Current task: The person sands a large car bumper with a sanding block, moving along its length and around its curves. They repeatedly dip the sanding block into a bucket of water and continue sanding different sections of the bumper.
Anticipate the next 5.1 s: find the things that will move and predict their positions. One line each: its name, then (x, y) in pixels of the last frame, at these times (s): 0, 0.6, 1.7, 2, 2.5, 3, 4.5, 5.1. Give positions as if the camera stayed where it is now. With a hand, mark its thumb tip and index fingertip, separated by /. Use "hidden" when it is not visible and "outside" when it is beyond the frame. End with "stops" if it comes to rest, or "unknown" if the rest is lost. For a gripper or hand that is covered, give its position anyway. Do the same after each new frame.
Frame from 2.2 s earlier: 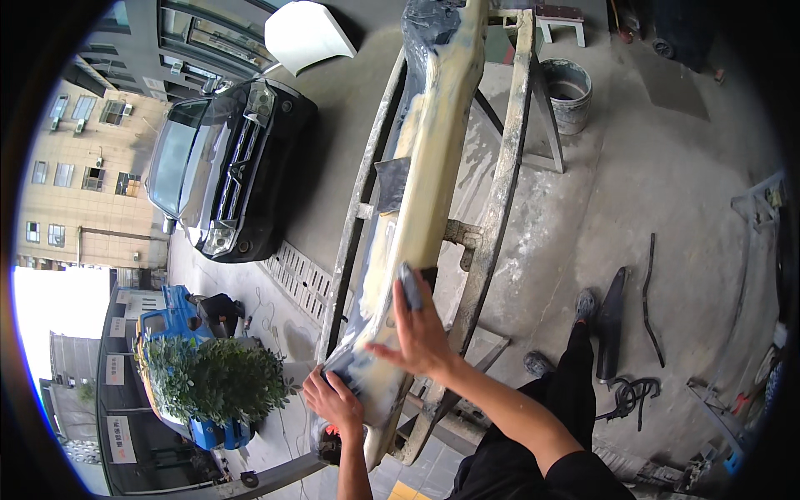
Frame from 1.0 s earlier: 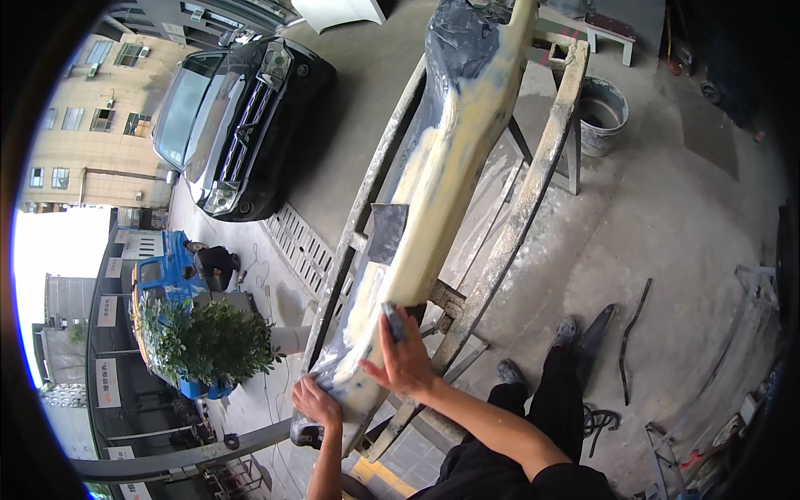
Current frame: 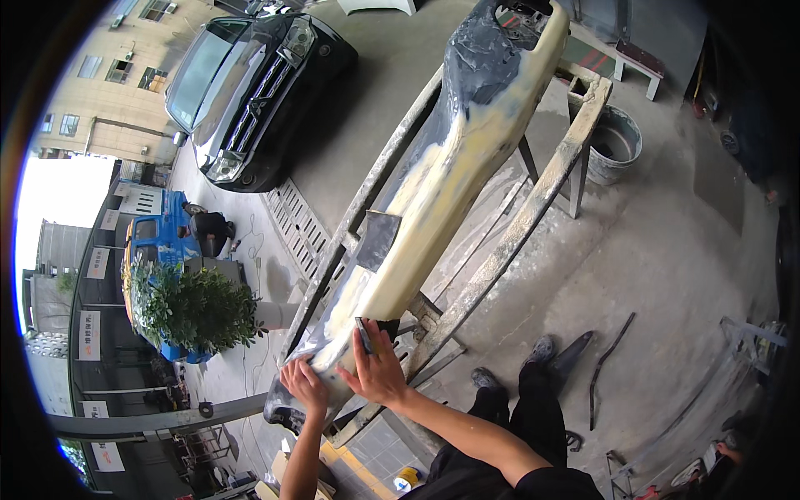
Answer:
sanding block wrapped in dark sandpaper: (364, 336) (368, 336) (386, 321) (447, 212) (404, 306) (453, 276) (429, 299) (433, 278)
left hand: (303, 364)/(309, 359) (304, 363)/(309, 358) (308, 359)/(313, 356) (315, 357)/(316, 353) (323, 356)/(320, 352) (325, 355)/(323, 351) (322, 350)/(319, 346) (324, 348)/(321, 344)
right hand: (341, 360)/(364, 316) (341, 359)/(366, 318) (342, 350)/(379, 305) (386, 247)/(444, 196) (354, 317)/(406, 288) (397, 278)/(448, 256) (385, 294)/(433, 277) (428, 292)/(435, 274)

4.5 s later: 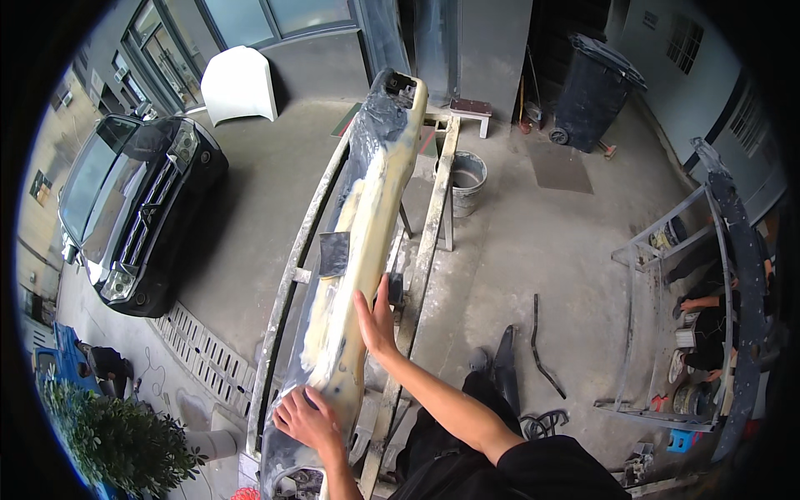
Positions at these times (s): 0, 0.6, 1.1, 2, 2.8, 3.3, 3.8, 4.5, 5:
sanding block wrapped in dark sandpaper: (394, 289) (387, 277) (387, 271) (392, 274) (392, 279) (383, 293) (393, 267) (400, 236) (390, 257)
left hand: (307, 388)/(300, 389) (307, 386)/(301, 389) (307, 386)/(299, 387) (313, 388)/(304, 388) (313, 389)/(304, 389) (310, 391)/(301, 390) (306, 395)/(297, 392) (305, 401)/(297, 397) (299, 407)/(293, 406)
right hand: (358, 294)/(388, 276) (386, 293)/(388, 272) (384, 290)/(387, 259) (362, 290)/(388, 264) (369, 301)/(386, 272) (358, 302)/(383, 274) (364, 282)/(385, 263) (372, 249)/(389, 238) (357, 267)/(385, 242)

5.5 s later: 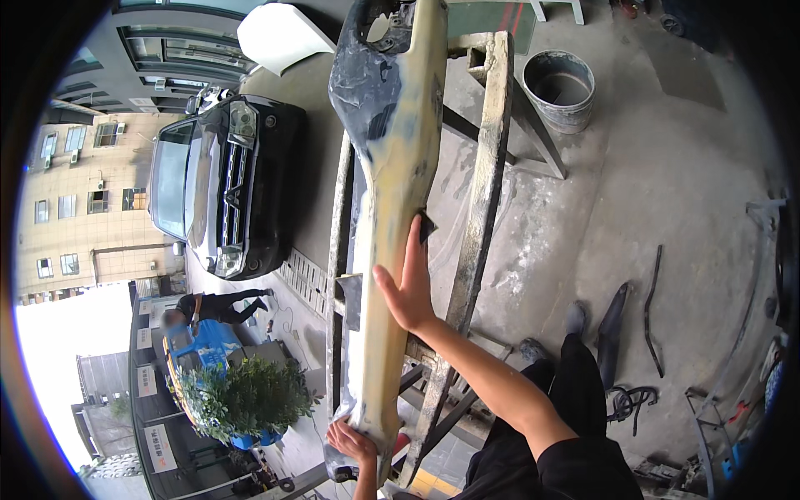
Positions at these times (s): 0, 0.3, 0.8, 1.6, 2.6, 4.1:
sanding block wrapped in dark sandpaper: (425, 227) (409, 260) (413, 231) (416, 171) (382, 239) (395, 296)
right hand: (370, 285)/(412, 232) (361, 302)/(405, 244) (348, 278)/(403, 223) (354, 238)/(408, 174) (362, 305)/(365, 237) (363, 323)/(388, 273)

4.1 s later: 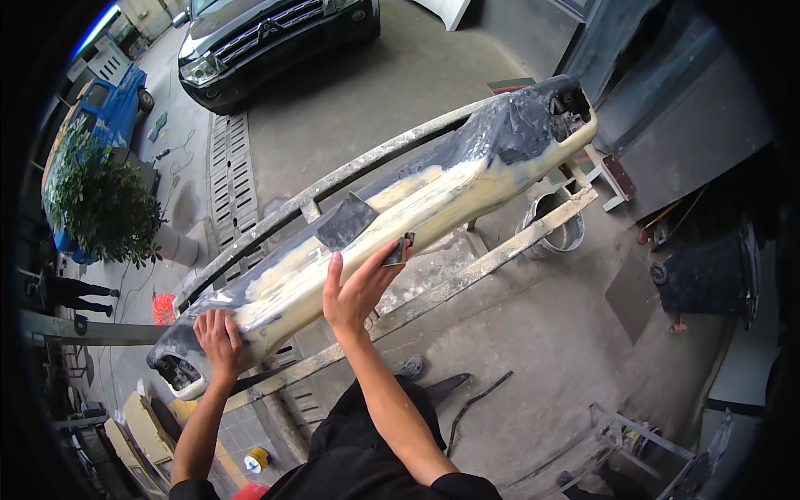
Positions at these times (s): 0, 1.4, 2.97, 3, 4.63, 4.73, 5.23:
sanding block wrapped in dark sandpaper: (399, 251) (490, 192) (616, 285) (617, 289) (643, 359) (644, 358) (616, 321)
paint-stained water bucket: (555, 225) (555, 225) (555, 225) (555, 225) (560, 251) (554, 264) (500, 321)
left hand: (228, 318)/(228, 315) (238, 326)/(237, 319) (546, 298)/(543, 295) (543, 298)/(538, 294) (552, 242)/(561, 249) (547, 254)/(555, 263) (501, 304)/(508, 316)
right hand: (349, 246)/(411, 232) (448, 208)/(486, 189) (630, 285)/(624, 276) (632, 290)/(626, 281) (647, 362)/(644, 356) (653, 356)/(650, 352) (623, 314)/(615, 316)

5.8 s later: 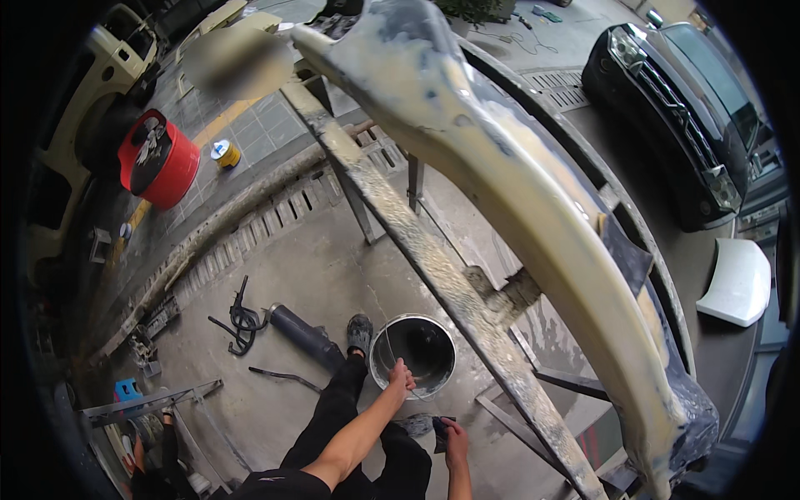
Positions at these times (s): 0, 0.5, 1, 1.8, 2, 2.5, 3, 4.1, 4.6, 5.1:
sanding block wrapped in dark sandpaper: (442, 432) (432, 359) (438, 366) (499, 303) (537, 135) (468, 69) (458, 118) (408, 127) (363, 97) (457, 111)
left hand: (400, 356)/(400, 372) (389, 376)/(394, 385) (373, 372)/(376, 373) (257, 334)/(265, 342) (231, 378)/(237, 385) (213, 340)/(217, 344) (233, 141)/(238, 147) (337, 35)/(325, 55) (339, 35)/(330, 55) (337, 42)/(326, 53)
right hand: (446, 429)/(440, 419) (432, 363)/(434, 360) (419, 369)/(419, 365) (522, 339)/(478, 291) (566, 167)/(512, 133) (467, 95)/(460, 70) (372, 127)/(444, 98) (310, 130)/(393, 97) (294, 114)/(366, 76) (373, 93)/(464, 117)

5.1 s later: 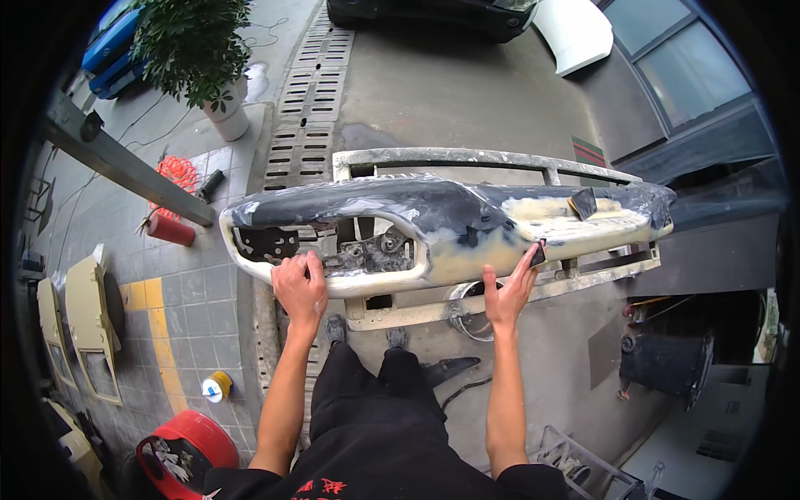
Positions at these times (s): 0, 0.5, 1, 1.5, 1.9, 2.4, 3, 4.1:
sanding block wrapped in dark sandpaper: (536, 254) (439, 264) (521, 260) (470, 265) (434, 265) (516, 251) (467, 266) (508, 260)
left hand: (312, 253)/(310, 268) (322, 259)/(315, 273) (321, 265)/(314, 274) (323, 264)/(310, 272) (319, 264)/(306, 275) (318, 266)/(303, 278) (310, 267)/(300, 279) (293, 261)/(288, 273)
right hand: (459, 273)/(520, 242) (398, 286)/(464, 251) (455, 271)/(514, 253) (421, 282)/(479, 258) (382, 284)/(453, 250) (447, 264)/(512, 245) (415, 280)/(483, 254) (455, 264)/(519, 245)

